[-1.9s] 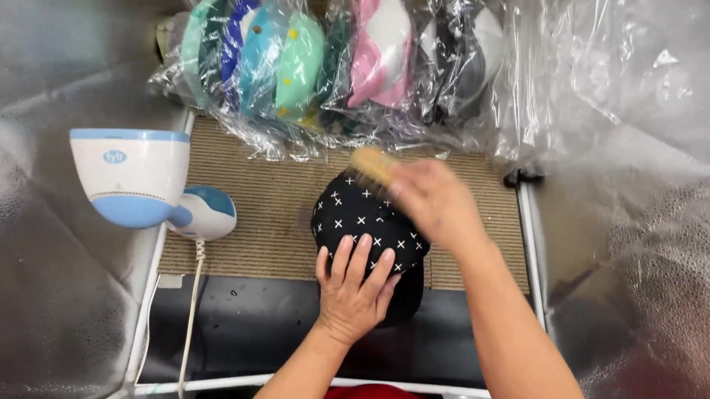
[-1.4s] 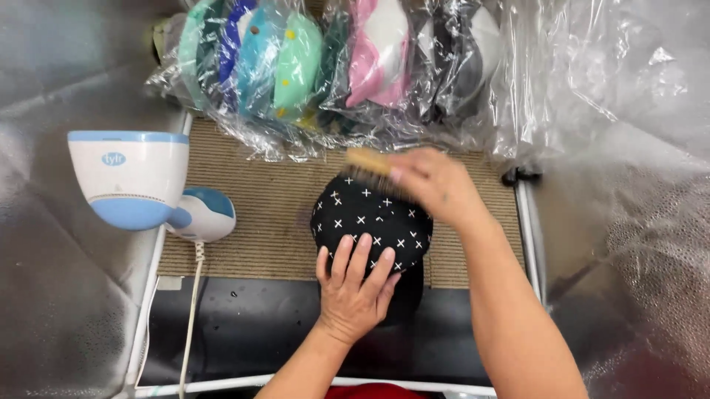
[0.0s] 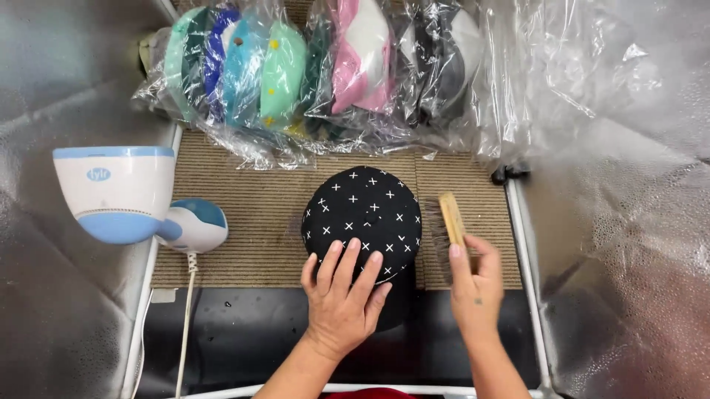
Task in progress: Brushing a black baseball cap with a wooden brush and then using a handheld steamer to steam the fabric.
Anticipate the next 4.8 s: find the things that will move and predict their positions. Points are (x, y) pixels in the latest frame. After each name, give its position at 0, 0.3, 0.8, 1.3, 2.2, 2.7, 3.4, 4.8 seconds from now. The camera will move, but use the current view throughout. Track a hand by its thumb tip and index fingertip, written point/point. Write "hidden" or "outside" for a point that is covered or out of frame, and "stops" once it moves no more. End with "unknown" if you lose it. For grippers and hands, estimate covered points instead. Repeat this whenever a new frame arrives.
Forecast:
wooden brush: (448, 233) (395, 235) (387, 179) (401, 178) (325, 200) (306, 221) (346, 242) (335, 179)
left hand: (388, 285)/(379, 256) (389, 267)/(391, 217) (381, 206)/(374, 175) (401, 196)/(409, 170) (324, 232)/(307, 196) (310, 246)/(288, 218) (346, 280)/(330, 247) (329, 205)/(321, 181)
right hand: (457, 250)/(466, 238) (388, 254)/(419, 214) (348, 272)/(356, 248) (346, 269)/(358, 251) (356, 267)/(363, 243) (360, 169)/(358, 162) (361, 168)/(355, 160) (368, 254)/(405, 223)

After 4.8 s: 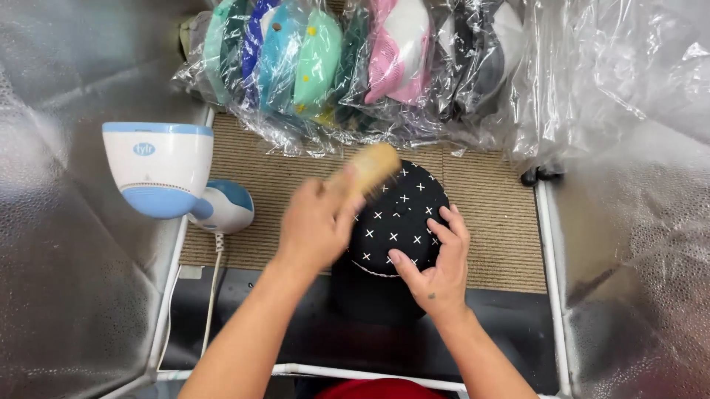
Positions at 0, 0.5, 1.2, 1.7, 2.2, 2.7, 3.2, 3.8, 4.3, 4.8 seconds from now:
wooden brush: (364, 175) (424, 162) (328, 205) (317, 246) (343, 333) (329, 295) (465, 215) (504, 256) stops
left hand: (357, 201)/(350, 177) (413, 180)/(423, 159) (327, 233)/(312, 211) (325, 270)/(295, 241) (350, 351)/(338, 296) (349, 293)/(339, 273) (347, 296)/(349, 293) (309, 257)/(296, 236) (353, 253)/(328, 224) (383, 282)/(344, 252)
right hand: (392, 253)/(432, 224) (394, 258)/(430, 229) (440, 210)/(448, 218) (394, 166)/(391, 156) (363, 372)/(353, 328) (341, 315)/(339, 305) (467, 226)/(475, 214) (532, 258)/(540, 261) (443, 208)/(449, 181) (433, 210)/(437, 177)

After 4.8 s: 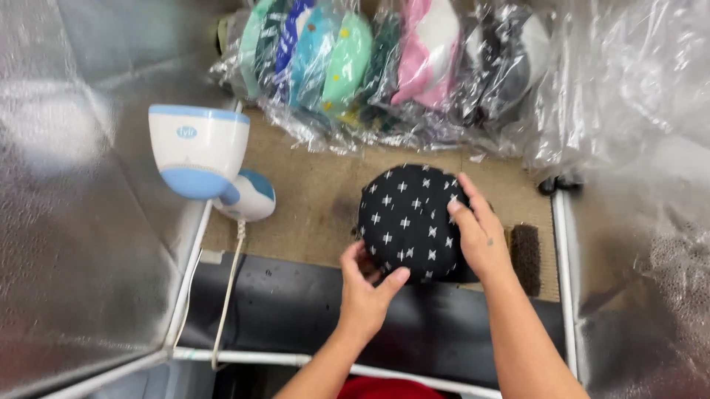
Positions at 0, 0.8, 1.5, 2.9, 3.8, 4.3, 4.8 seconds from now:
white and blue handheld steamer: (213, 170) (218, 166) (324, 163) (325, 144) (371, 133) (377, 134) (321, 148)
left hand: (403, 273)/(364, 243) (252, 175)/(206, 175) (360, 176)/(339, 137) (349, 151)/(353, 145) (399, 122)/(403, 127) (411, 130)/(410, 122) (356, 154)/(353, 141)
right hand: (456, 206)/(460, 176) (422, 222)/(447, 186) (407, 226)/(477, 180) (408, 227)/(484, 181) stops

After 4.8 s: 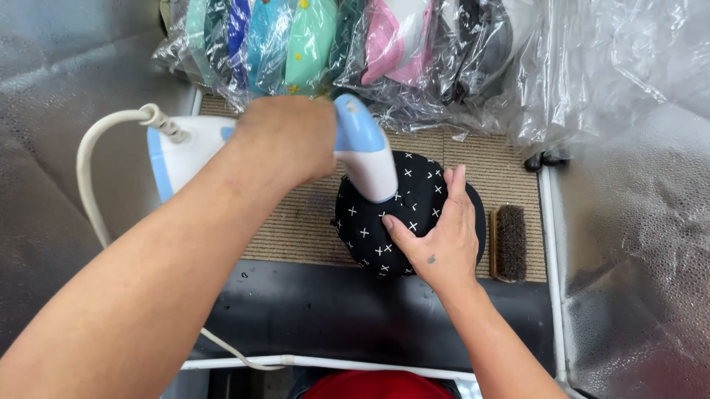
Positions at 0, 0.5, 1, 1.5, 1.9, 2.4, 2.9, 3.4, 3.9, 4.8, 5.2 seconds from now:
white and blue handheld steamer: (272, 150) (342, 119) (258, 188) (276, 212) (277, 238) (261, 190) (347, 105) (363, 96) (276, 134) (246, 254) (275, 253)
left hand: (319, 150)/(316, 134) (389, 135)/(388, 105) (291, 187)/(282, 171) (301, 209)/(300, 201) (303, 227)/(299, 223) (310, 186)/(290, 156) (401, 125)/(392, 92) (404, 129)/(404, 91) (309, 147)/(299, 142) (307, 250)/(277, 222) (313, 228)/(314, 219)
right hand: (389, 222)/(466, 169) (389, 221)/(467, 165) (391, 222)/(461, 166) (399, 228)/(442, 169) (398, 229)/(441, 170) (394, 229)/(437, 171) (390, 230)/(452, 167) (388, 234)/(460, 168) (385, 231)/(449, 166) (406, 180)/(435, 166) (410, 168)/(406, 146)

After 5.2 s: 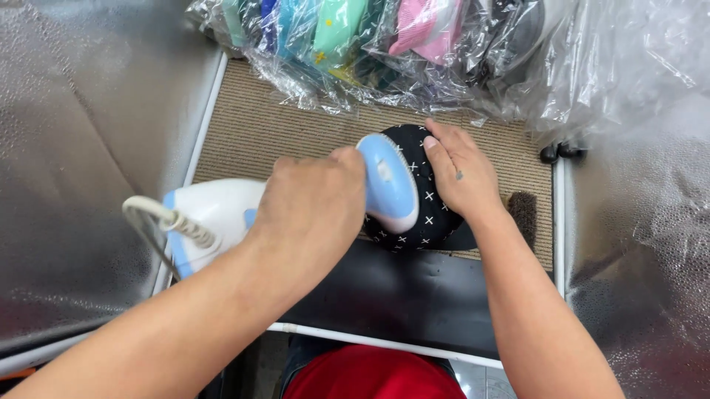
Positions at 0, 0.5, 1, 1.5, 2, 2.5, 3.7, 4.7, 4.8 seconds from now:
black baseball cap with white crosses: (419, 188) (419, 189) (418, 189) (415, 190) (418, 192) (426, 198) (420, 205) stops
white and blue handheld steamer: (294, 208) (282, 207) (263, 198) (290, 175) (288, 257) (341, 207) (327, 141) (339, 125) (311, 144)
left hand: (333, 188)/(334, 179) (323, 184)/(324, 177) (315, 185)/(296, 172) (341, 162)/(320, 146) (306, 242)/(306, 244) (351, 180)/(343, 171) (378, 124)/(351, 107) (382, 121)/(366, 115) (369, 145)/(343, 123)
right hand: (431, 141)/(427, 122) (433, 140)/(427, 123) (434, 140)/(427, 125) (434, 140)/(428, 125) (437, 133)/(428, 126) (468, 152)/(484, 154) (452, 137)/(448, 125) (458, 138)/(452, 124) (459, 138)/(452, 123)

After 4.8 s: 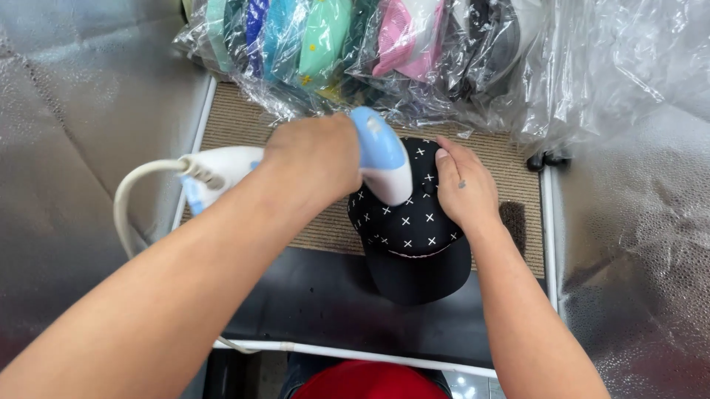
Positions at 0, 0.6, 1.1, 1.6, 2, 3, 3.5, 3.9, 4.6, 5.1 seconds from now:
white and blue handheld steamer: (300, 166) (322, 295) (325, 298) (306, 271) (295, 234) (296, 244) (299, 266) (300, 249) (300, 154) (350, 114)
left hand: (356, 165)/(331, 144) (341, 269)/(336, 271) (341, 269)/(337, 271) (329, 248)/(325, 249) (321, 221)/(319, 213) (325, 223)/(319, 225) (326, 240)/(324, 237) (329, 227)/(323, 222) (342, 147)/(320, 134) (388, 109)/(382, 109)
right hand: (445, 153)/(438, 138) (447, 153)/(440, 138) (448, 154)/(442, 140) (445, 153)/(440, 138) (446, 154)/(441, 138) (444, 156)/(441, 144) (446, 158)/(443, 146) (448, 158)/(442, 144) (444, 154)/(437, 141) (477, 142)/(480, 125)

